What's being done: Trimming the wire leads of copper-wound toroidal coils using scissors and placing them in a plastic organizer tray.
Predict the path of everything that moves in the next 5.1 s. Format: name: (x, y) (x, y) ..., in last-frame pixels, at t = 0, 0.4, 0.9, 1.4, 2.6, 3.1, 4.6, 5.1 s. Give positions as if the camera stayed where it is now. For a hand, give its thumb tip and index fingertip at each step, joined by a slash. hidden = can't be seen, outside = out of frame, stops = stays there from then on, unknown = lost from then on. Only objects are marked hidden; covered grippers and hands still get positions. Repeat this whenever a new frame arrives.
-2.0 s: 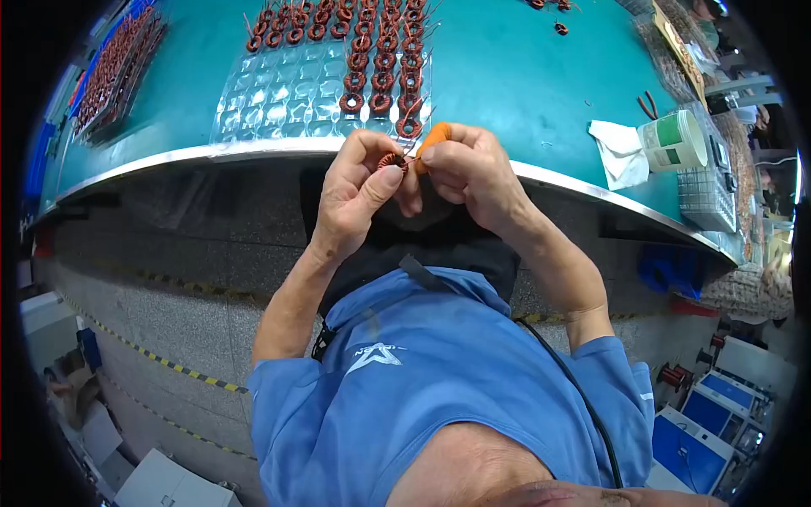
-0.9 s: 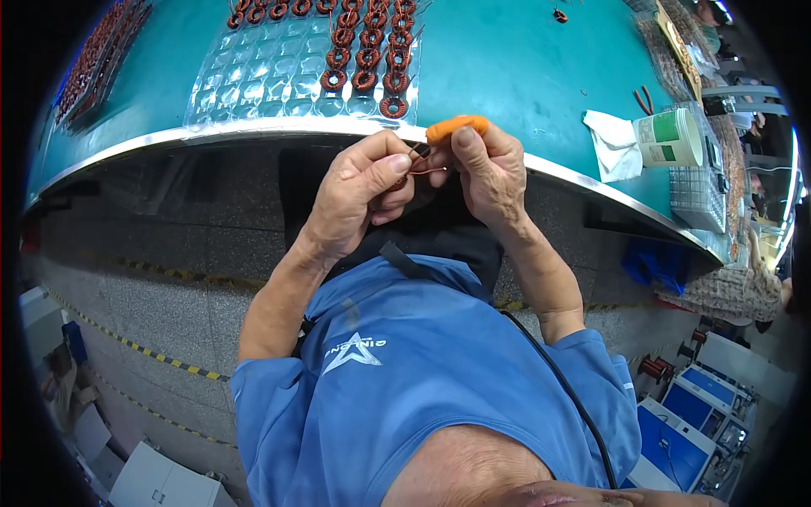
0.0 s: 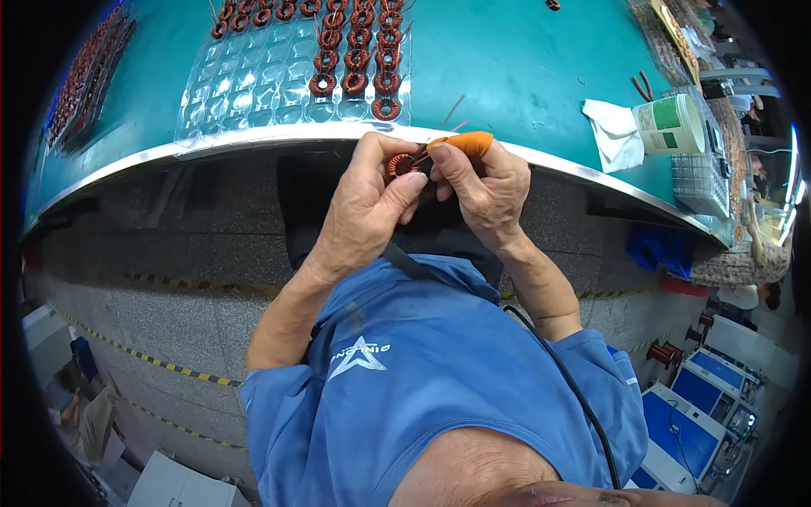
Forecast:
copper-wound toroidal coil: (402, 167) (392, 171) (359, 107) (351, 113) stops
left hand: (421, 174)/(415, 157) (409, 183)/(401, 155) (362, 202)/(342, 164) (385, 217)/(387, 198) (365, 178)/(382, 169) (353, 203)/(378, 180) (373, 199)/(374, 173) (384, 197)/(380, 172)
right hand: (438, 150)/(435, 151) (415, 159)/(417, 138) (369, 108)/(370, 93) outside (388, 189)/(378, 178) (389, 186)/(401, 167) (415, 136)/(401, 137) (413, 167)/(405, 167)

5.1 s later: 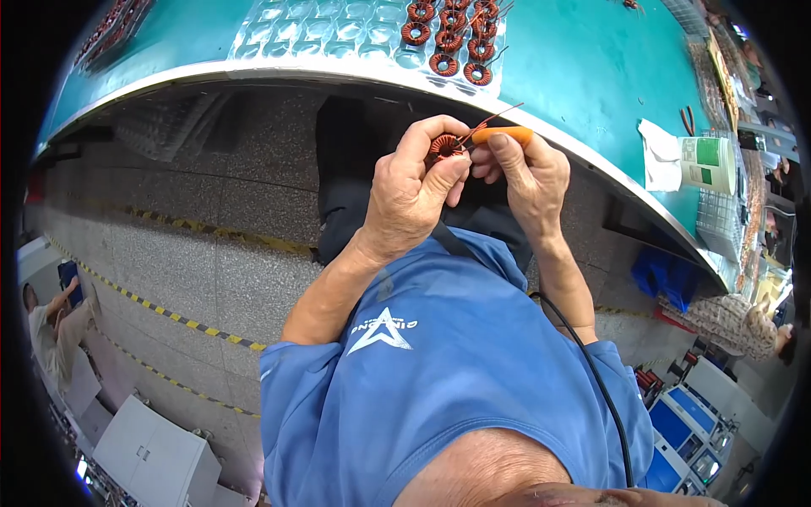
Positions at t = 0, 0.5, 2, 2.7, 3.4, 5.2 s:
copper-wound toroidal coil: (446, 150) (471, 157) (465, 168) (469, 167) (442, 155) (410, 55)
left hand: (464, 157)/(461, 131) (447, 161)/(464, 160) (450, 177)/(473, 166) (489, 188)/(471, 149) (447, 164)/(440, 119) (503, 86)/(520, 37)
right hand: (494, 135)/(482, 135) (506, 129)/(491, 117) (500, 152)/(489, 163) (516, 144)/(500, 160) (476, 147)/(473, 127) (525, 36)/(517, 29)

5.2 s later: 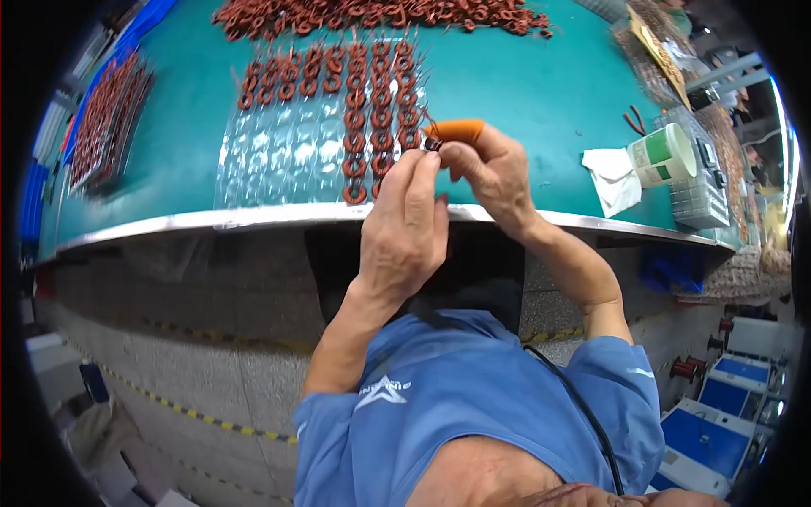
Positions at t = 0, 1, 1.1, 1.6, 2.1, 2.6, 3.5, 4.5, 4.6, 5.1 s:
copper-wound toroidal coil: (431, 144) (445, 244) (446, 243) (446, 249) (436, 233) (399, 231) (424, 248) (441, 239) (436, 242) (419, 254)
left hand: (435, 199)/(431, 158) (450, 245)/(452, 224) (460, 251)/(449, 224) (471, 259)/(455, 199) (422, 217)/(442, 209) (412, 233)/(408, 195) (440, 260)/(437, 217) (452, 250)/(450, 220) (450, 254)/(448, 223) (436, 269)/(430, 232)
right hand: (439, 147)/(435, 135) (461, 237)/(460, 220) (460, 235)/(458, 220) (459, 243)/(462, 223) (450, 221)/(461, 208) (458, 206)/(435, 186) (446, 255)/(456, 239) (461, 228)/(460, 223) (458, 223)/(458, 217) (480, 224)/(475, 183)

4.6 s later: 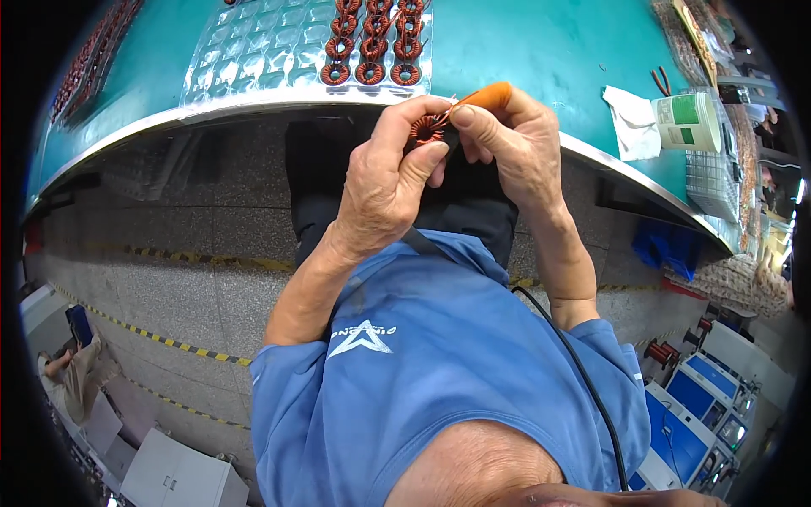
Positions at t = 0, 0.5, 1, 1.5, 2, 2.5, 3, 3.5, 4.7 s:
copper-wound toroidal coil: (428, 129) (405, 139) (404, 140) (424, 129) (435, 143) (419, 126) (413, 124) outside outside
left hand: (444, 144)/(446, 108) (423, 158)/(422, 117) (411, 138)/(429, 131) (437, 143)/(434, 111) (453, 171)/(439, 131) (427, 128)/(436, 111) (421, 126)/(428, 111) (280, 43)/(260, 29) (278, 58)/(276, 50)
right hand: (458, 109)/(458, 108) (485, 113)/(484, 69) (447, 118)/(444, 126) (473, 119)/(465, 139) (465, 118)/(466, 139) (470, 120)/(467, 124) (463, 122)/(469, 103) outside outside

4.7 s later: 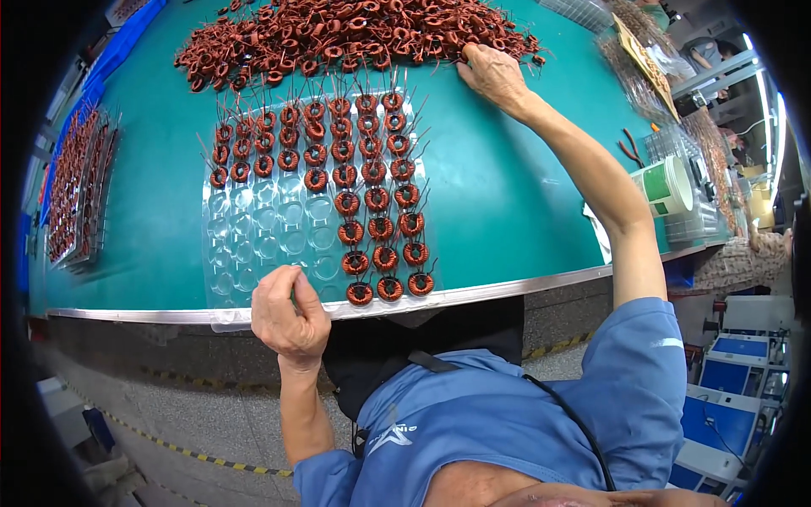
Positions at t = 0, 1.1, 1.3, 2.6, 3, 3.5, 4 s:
copper-wound toroidal coil: hidden (469, 226) (466, 238) (445, 321) (445, 329) (436, 327) (450, 314)
left hand: (296, 272)/(293, 267) (433, 283)/(416, 243) (462, 291)/(465, 260) (458, 327)/(464, 306) (467, 337)/(465, 313) (459, 337)/(454, 302) (468, 322)/(464, 297)
right hand: (461, 63)/(474, 60) (479, 208)/(462, 205) (472, 274)/(446, 254) (481, 317)/(493, 307) (495, 335)/(503, 322) (509, 297)/(490, 270) (506, 319)/(486, 308)

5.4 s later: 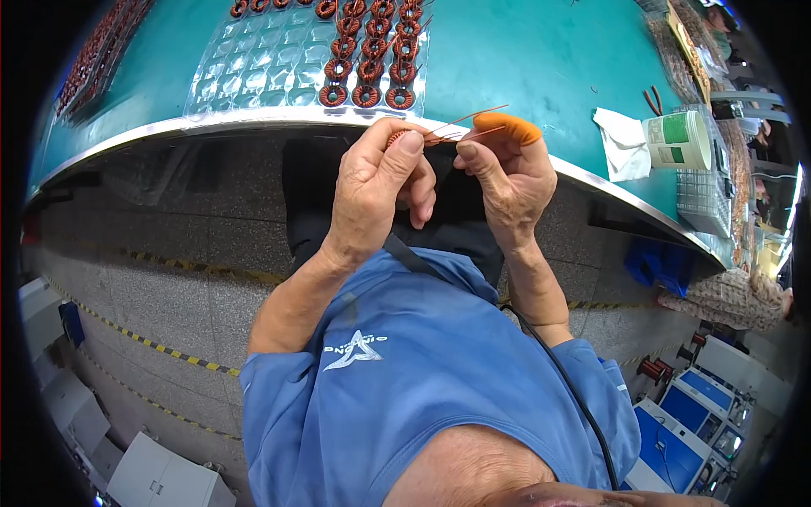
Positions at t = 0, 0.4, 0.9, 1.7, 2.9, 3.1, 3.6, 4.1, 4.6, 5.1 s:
copper-wound toroidal coil: (402, 141) (421, 156) (412, 151) hidden (392, 149) (386, 153) (362, 149) (329, 24) (325, 35) (325, 35)
left hand: (410, 131)/(433, 141) (427, 146)/(448, 156) (428, 152)/(424, 129) (409, 201)/(418, 184) (387, 142)/(412, 121) (379, 146)/(400, 140) (361, 138)/(369, 126) (304, 155)/(294, 131) (285, 175)/(283, 157) (308, 169)/(312, 161)
right hand: (463, 146)/(479, 120) (486, 132)/(489, 132) (492, 150)/(462, 157) (442, 159)/(438, 164) (417, 135)/(417, 102) (401, 137)/(409, 118) (371, 131)/(380, 99) (318, 5)/(322, 2) outside outside

